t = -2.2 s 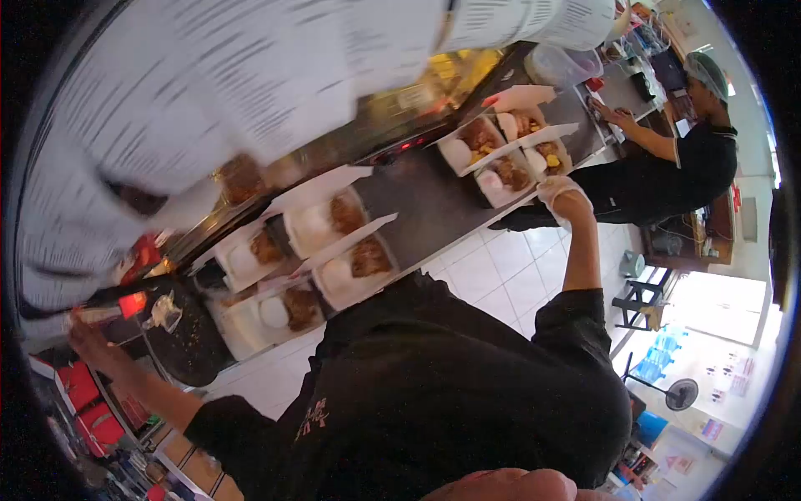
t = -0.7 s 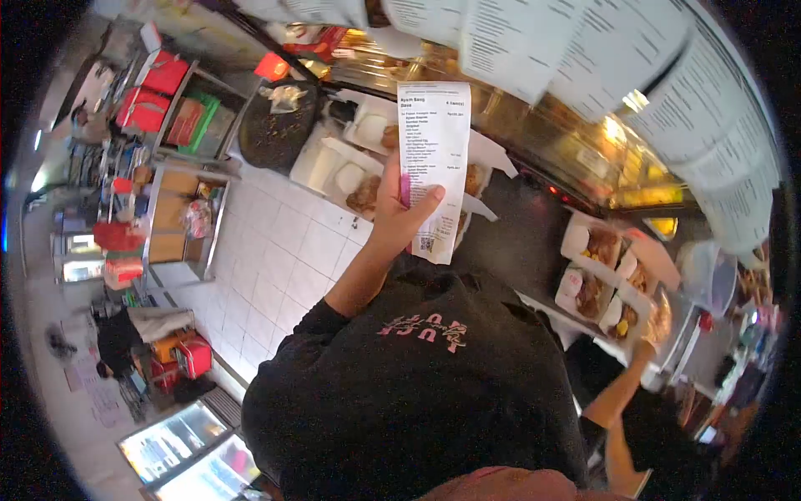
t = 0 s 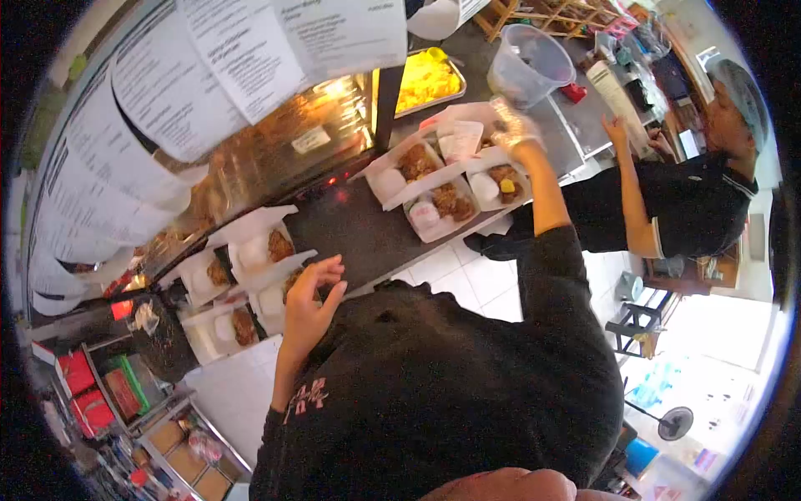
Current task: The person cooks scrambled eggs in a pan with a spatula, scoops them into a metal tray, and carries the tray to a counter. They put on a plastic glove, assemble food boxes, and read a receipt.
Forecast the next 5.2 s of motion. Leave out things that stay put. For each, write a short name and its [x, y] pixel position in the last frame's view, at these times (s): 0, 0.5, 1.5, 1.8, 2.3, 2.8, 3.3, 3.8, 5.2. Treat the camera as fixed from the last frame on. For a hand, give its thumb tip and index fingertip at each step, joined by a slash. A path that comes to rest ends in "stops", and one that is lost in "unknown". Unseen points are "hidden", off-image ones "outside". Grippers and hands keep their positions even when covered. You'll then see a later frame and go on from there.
long white paper receipt: hidden hidden [199, 354] [145, 383] [133, 380] [129, 390] [126, 394] [127, 392] [135, 388]
large fried chicken piece: [294, 283] [294, 283] [294, 283] [294, 283] [287, 293] [299, 279] [310, 269] [314, 267] [181, 237]
left hand: [344, 285]/[336, 258] [328, 295]/[323, 274] [198, 360]/[200, 335] [120, 382]/[120, 358] [108, 376]/[111, 352] [99, 376]/[102, 358] [96, 384]/[102, 362] [97, 379]/[100, 361] [106, 374]/[110, 357]
right hand: [517, 126]/[519, 104] [614, 139]/[624, 122] [208, 352]/[209, 341] [208, 379]/[210, 374] [264, 312]/[255, 298] [281, 314]/[270, 280] [291, 306]/[288, 278] [292, 290]/[287, 273] [146, 250]/[150, 248]

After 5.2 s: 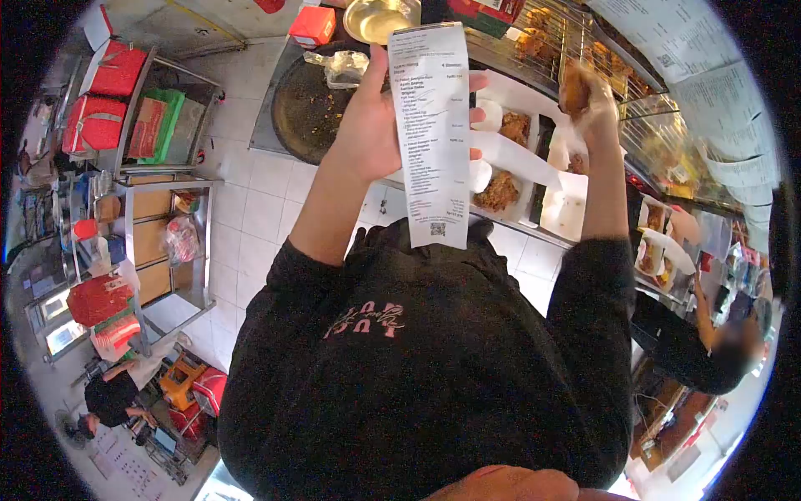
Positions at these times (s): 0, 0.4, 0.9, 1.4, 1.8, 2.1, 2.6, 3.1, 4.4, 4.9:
long white paper receipt: [432, 135] [386, 154] [437, 143] [454, 143] [434, 142] [425, 170] [499, 192] [642, 254] [679, 274] [675, 265]
large fried chicken piece: [574, 90] [572, 43] hidden hidden hidden hidden hidden hidden hidden hidden
fried chicken piece: [577, 163] [577, 163] [575, 156] [590, 149] hidden hidden hidden hidden hidden hidden
left hand: [369, 48]/[459, 52] [320, 97]/[397, 87] [372, 85]/[440, 80] [370, 79]/[448, 61] [359, 77]/[439, 65] [375, 97]/[436, 99] [492, 119]/[516, 123] [655, 222]/[653, 220] [685, 264]/[681, 266] [682, 257]/[674, 258]
right hand: [588, 69]/[578, 68] [568, 58]/[568, 36] [563, 172]/[563, 153] [577, 150]/[575, 134] [528, 37]/[531, 22] [514, 18]/[518, 14] [653, 223]/[664, 221] [660, 272]/[666, 275] [654, 279]/[663, 275] [654, 282]/[662, 277]

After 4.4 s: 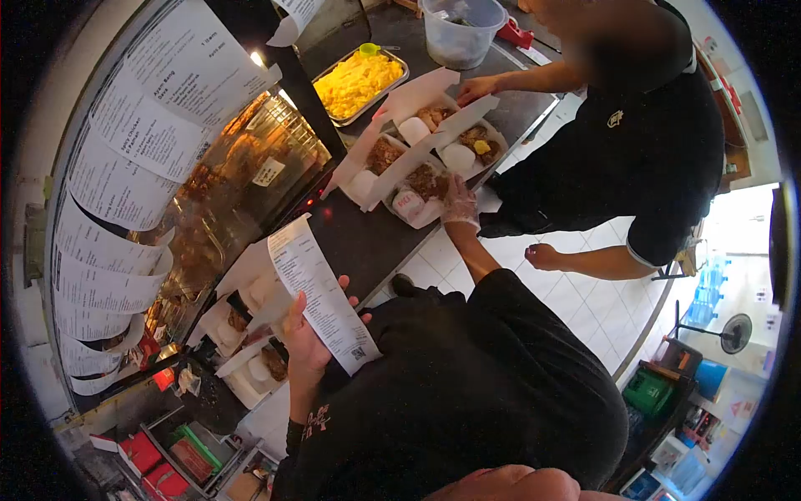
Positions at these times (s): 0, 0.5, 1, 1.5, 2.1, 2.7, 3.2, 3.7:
long white paper receipt: [322, 297] [315, 291] [300, 285] [312, 283] [310, 283] [308, 290] [305, 293] [300, 297]
dark fried chicken piece: [479, 143] [479, 143] [479, 143] [479, 143] [479, 143] [464, 146] [462, 148] [494, 132]
small lump of scrambled egg: [482, 147] [482, 147] [474, 151] [472, 153] [472, 163] [464, 174] stops
left hand: [298, 295]/[327, 272] [294, 291]/[321, 271] [280, 286]/[308, 267] [290, 282]/[319, 268] [290, 285]/[317, 269] [287, 293]/[313, 277] [286, 297]/[311, 277] [281, 300]/[307, 280]
right hand: [448, 198]/[452, 177] [451, 201]/[451, 183] [477, 147]/[478, 136] [476, 156]/[468, 143] [471, 161]/[473, 147] [478, 156]/[457, 131] [470, 153]/[456, 132] [478, 136]/[484, 122]

